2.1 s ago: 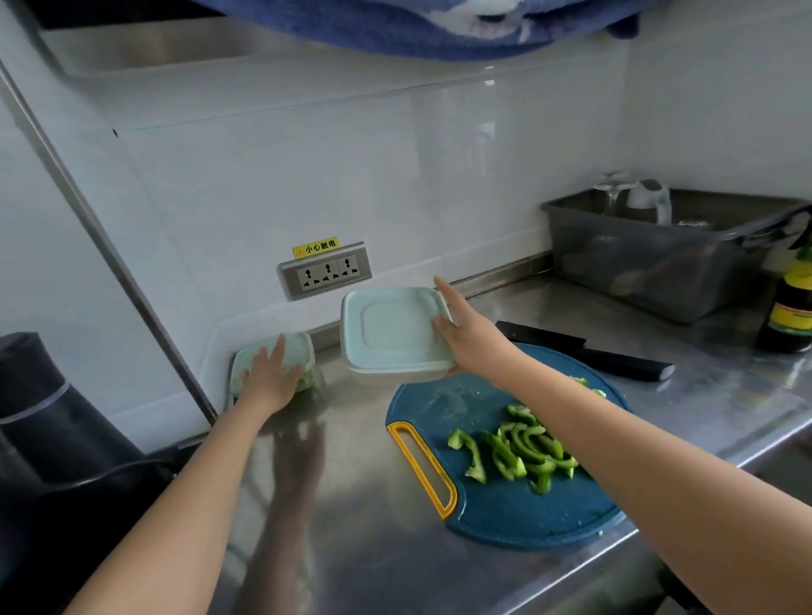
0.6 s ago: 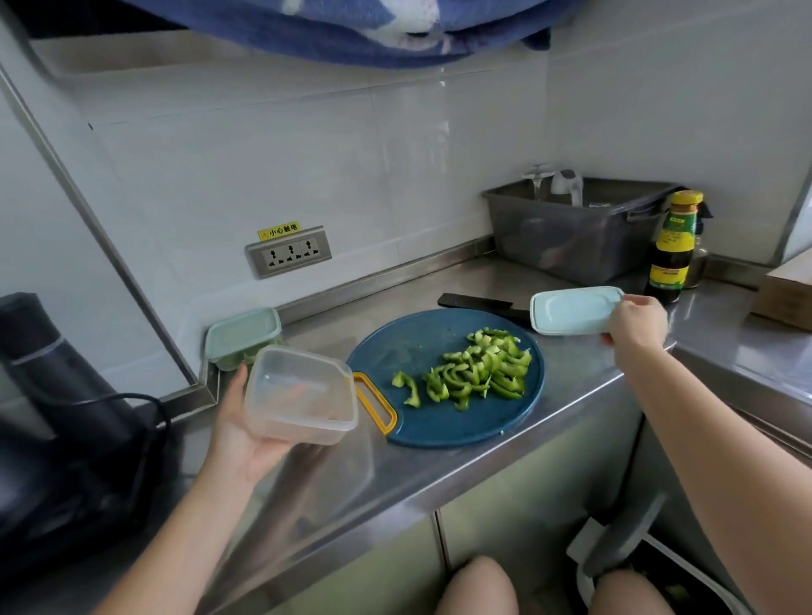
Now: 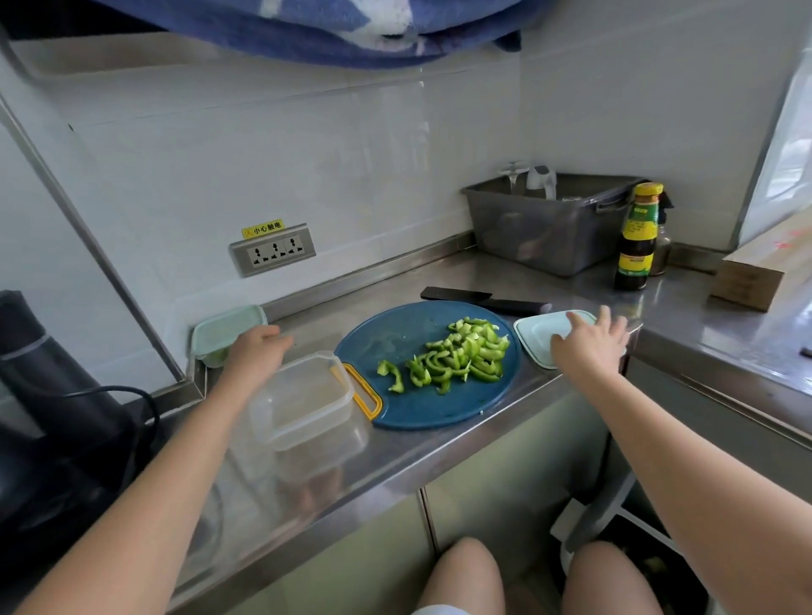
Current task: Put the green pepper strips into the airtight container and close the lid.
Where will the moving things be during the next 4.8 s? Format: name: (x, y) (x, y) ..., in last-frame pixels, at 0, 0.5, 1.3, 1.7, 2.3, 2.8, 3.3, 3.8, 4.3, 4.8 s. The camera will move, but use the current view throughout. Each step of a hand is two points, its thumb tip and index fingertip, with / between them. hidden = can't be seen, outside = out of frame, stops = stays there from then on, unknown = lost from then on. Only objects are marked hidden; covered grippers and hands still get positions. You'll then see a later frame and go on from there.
clear plastic container: (302, 402) (302, 402) (302, 402) (302, 402) (298, 397) (379, 374) stops
blue cutting board with yellow handle: (428, 363) (425, 363) (425, 326) (384, 261) (287, 273) (320, 295) (332, 321) (309, 312) (310, 310) (314, 286)
green pepper strips: (455, 355) (455, 355) (453, 310) (406, 250) (315, 261) (346, 290) (347, 326) (334, 326) (337, 332) (334, 310)
left hand: (300, 337)/(295, 338) (354, 334)/(339, 341) (341, 303)/(342, 311) (313, 255)/(325, 253) (243, 292)/(241, 283) (277, 312)/(280, 299) (281, 333)/(286, 322) (270, 330)/(274, 313) (273, 330)/(272, 312) (269, 302)/(270, 288)
right hand: (560, 338)/(571, 319) (510, 353)/(510, 353) (503, 312)/(500, 305) (452, 262)/(450, 255) (330, 372)/(352, 357) (433, 289)/(441, 295) (354, 311)/(358, 301) (343, 338)/(357, 311) (359, 364)/(372, 335) (304, 273)/(302, 256)

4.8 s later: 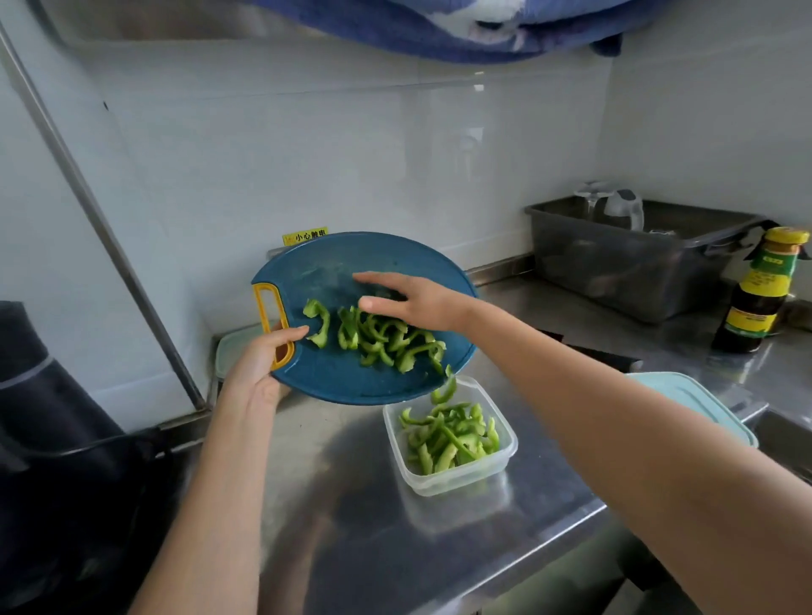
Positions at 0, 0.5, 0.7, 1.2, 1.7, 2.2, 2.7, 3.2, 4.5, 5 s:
blue cutting board with yellow handle: (367, 317) (384, 340) (380, 342) (375, 336) (387, 331) (363, 325) (351, 317) (346, 323) (414, 339) (425, 348)
green pepper strips: (400, 361) (428, 408) (432, 413) (447, 426) (442, 425) (450, 436) stops
left hand: (312, 331)/(314, 315) (332, 354)/(337, 336) (327, 355)/(333, 336) (330, 349)/(331, 331) (325, 325)/(344, 321) (320, 337)/(321, 326) (296, 329)/(310, 318) (296, 329)/(301, 315) (370, 338)/(370, 339) (384, 348)/(397, 361)
right hand: (360, 305)/(356, 280) (401, 399)/(393, 367) (407, 403)/(401, 373) (431, 396)/(437, 361) (351, 366)/(341, 339) (425, 401)/(414, 376) (458, 359)/(414, 330) (463, 383)/(454, 375) (513, 423)/(509, 417) (520, 427)/(505, 410)

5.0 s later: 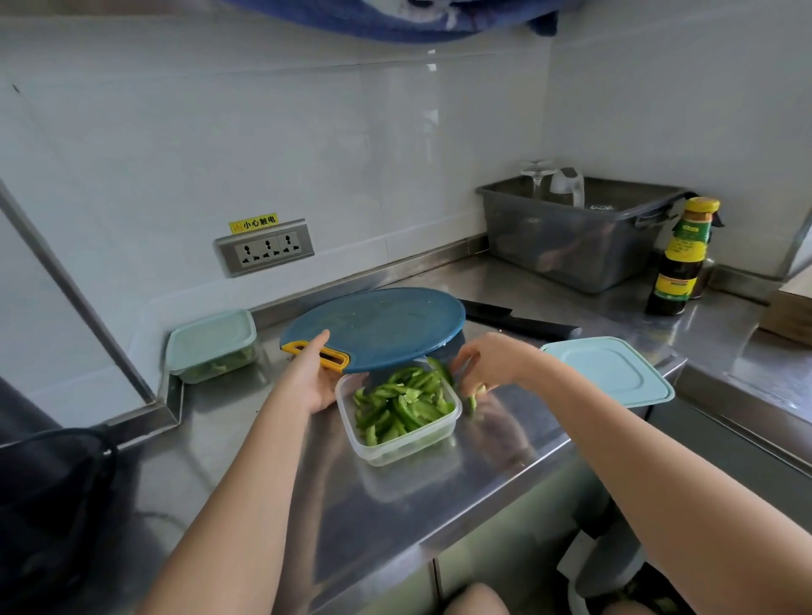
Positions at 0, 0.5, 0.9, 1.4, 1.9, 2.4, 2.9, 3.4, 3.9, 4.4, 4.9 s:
clear plastic container: (400, 413) (439, 416) (458, 443) (453, 442) (453, 442) (453, 442) (437, 445) (438, 443) (440, 445) (437, 447) (396, 451)
pale green lid: (609, 372) (609, 372) (609, 372) (589, 379) (571, 361) (492, 340) (432, 421) (433, 422) (434, 420) (432, 427) (391, 433)
blue cutting board with yellow handle: (374, 327) (375, 347) stops
green pepper strips: (401, 406) (443, 406) (464, 439) (468, 444) (468, 444) (468, 444) hidden hidden hidden hidden hidden
left hand: (336, 330)/(351, 342) (384, 396)/(388, 385) (397, 415)/(406, 391) (474, 416)/(457, 364) (494, 449)/(483, 385) (411, 378)/(400, 346) (394, 410)/(379, 378) (397, 404)/(396, 369) (463, 447)/(419, 377) (444, 420)/(418, 377) (440, 485)/(405, 404)
right hand: (467, 395)/(453, 381) (485, 350)/(484, 346) (450, 411)/(441, 395) (583, 367)/(557, 357) (609, 368)/(581, 368) (519, 290)/(509, 297) (467, 370)/(478, 391) (471, 383)/(459, 386) (464, 372)/(445, 375) (447, 360)/(455, 383) (412, 374)/(425, 399)

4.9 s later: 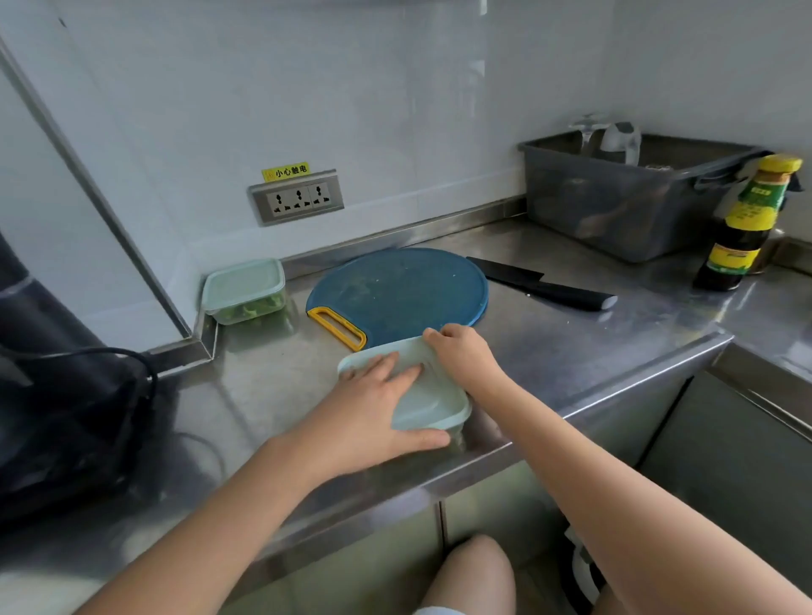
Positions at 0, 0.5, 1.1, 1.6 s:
clear plastic container: (409, 399) (254, 354) (244, 343) (241, 341)
pale green lid: (406, 384) (245, 337) (233, 330) (230, 328)
blue cutting board with yellow handle: (397, 298) (395, 301) (394, 330) (392, 332)
left hand: (448, 432)/(421, 356) (274, 361)/(276, 327) (268, 345)/(266, 319) (263, 348)/(267, 320)
right hand: (431, 328)/(442, 354) (409, 350)/(403, 318) (383, 389)/(386, 353) (430, 343)/(422, 354)

